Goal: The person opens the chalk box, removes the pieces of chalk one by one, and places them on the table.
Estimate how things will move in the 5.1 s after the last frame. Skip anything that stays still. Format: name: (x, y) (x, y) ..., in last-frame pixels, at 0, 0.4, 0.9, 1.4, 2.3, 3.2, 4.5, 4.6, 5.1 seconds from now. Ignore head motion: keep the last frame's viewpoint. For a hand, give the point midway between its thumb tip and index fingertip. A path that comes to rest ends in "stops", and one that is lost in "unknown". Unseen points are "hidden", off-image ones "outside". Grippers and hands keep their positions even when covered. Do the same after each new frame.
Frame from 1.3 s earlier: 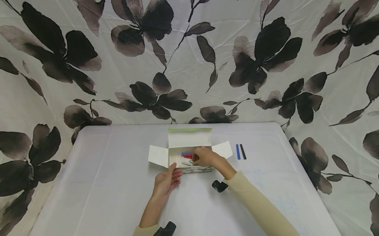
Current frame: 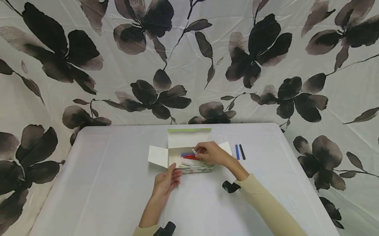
white chalk stick: (195, 153) (205, 146) (218, 141) (236, 136) (249, 148) (247, 152) stops
right hand: (190, 153) (198, 144) (212, 135) (230, 133) (242, 143) (242, 147) (216, 134) (212, 136) (198, 146)

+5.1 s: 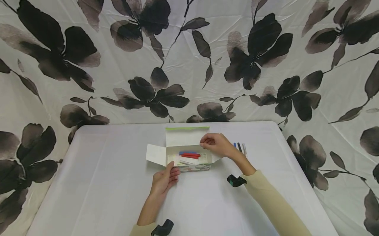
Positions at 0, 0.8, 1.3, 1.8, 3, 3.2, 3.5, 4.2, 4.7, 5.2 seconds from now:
white chalk stick: (188, 161) (188, 161) (186, 161) (186, 161) (206, 144) (213, 139) (223, 135) (244, 137) (249, 143) (250, 150)
right hand: (195, 145) (182, 160) (181, 161) (181, 162) (199, 141) (206, 136) (217, 131) (238, 134) (243, 140) (244, 146)

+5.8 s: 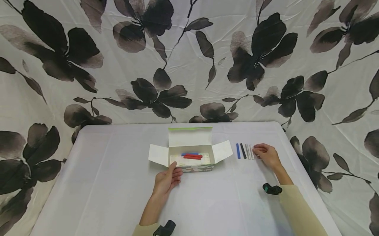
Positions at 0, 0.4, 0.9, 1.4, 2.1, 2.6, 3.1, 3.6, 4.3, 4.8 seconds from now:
pale yellow chalk stick: hidden hidden hidden hidden hidden hidden hidden (188, 164) (189, 159) (198, 151)
right hand: (247, 148) (247, 141) (238, 132) (219, 130) (196, 143) (185, 155) (182, 164) (183, 165) (185, 158) (194, 151)

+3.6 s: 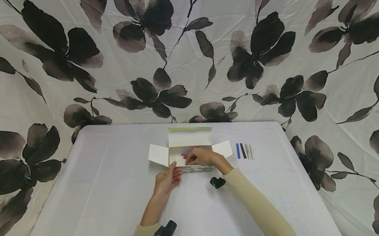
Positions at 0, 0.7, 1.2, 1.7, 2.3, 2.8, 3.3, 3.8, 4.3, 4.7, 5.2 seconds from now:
pale yellow chalk stick: (189, 163) (189, 158) (199, 150) (217, 140) (241, 134) (250, 142) (256, 149) (257, 152) stops
right hand: (183, 164) (185, 158) (194, 150) (211, 137) (234, 131) (244, 138) (249, 144) (250, 149) (252, 145) (249, 140) (239, 134)

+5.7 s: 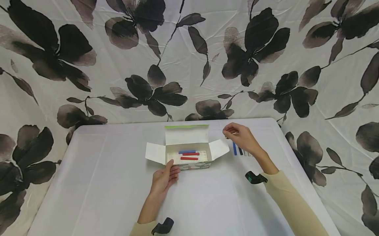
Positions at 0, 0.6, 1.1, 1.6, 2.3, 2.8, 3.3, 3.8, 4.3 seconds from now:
red chalk stick: (189, 158) (189, 158) (189, 158) (189, 158) (184, 161) (189, 151) (203, 145) (215, 141) (230, 143)
right hand: (218, 131) (196, 142) (185, 151) (181, 157) (181, 161) (183, 153) (196, 144) (210, 138) (224, 140)

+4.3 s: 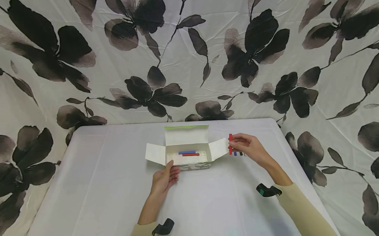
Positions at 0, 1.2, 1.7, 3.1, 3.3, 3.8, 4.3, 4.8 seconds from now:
red chalk stick: (230, 144) (236, 163) (235, 164) (234, 169) stops
left hand: (171, 163) (171, 163) (171, 163) (170, 164) (170, 165) (170, 164) (172, 167) (169, 171)
right hand: (224, 141) (230, 160) (230, 160) (218, 135) (210, 137) (195, 143) (184, 155) (177, 167)

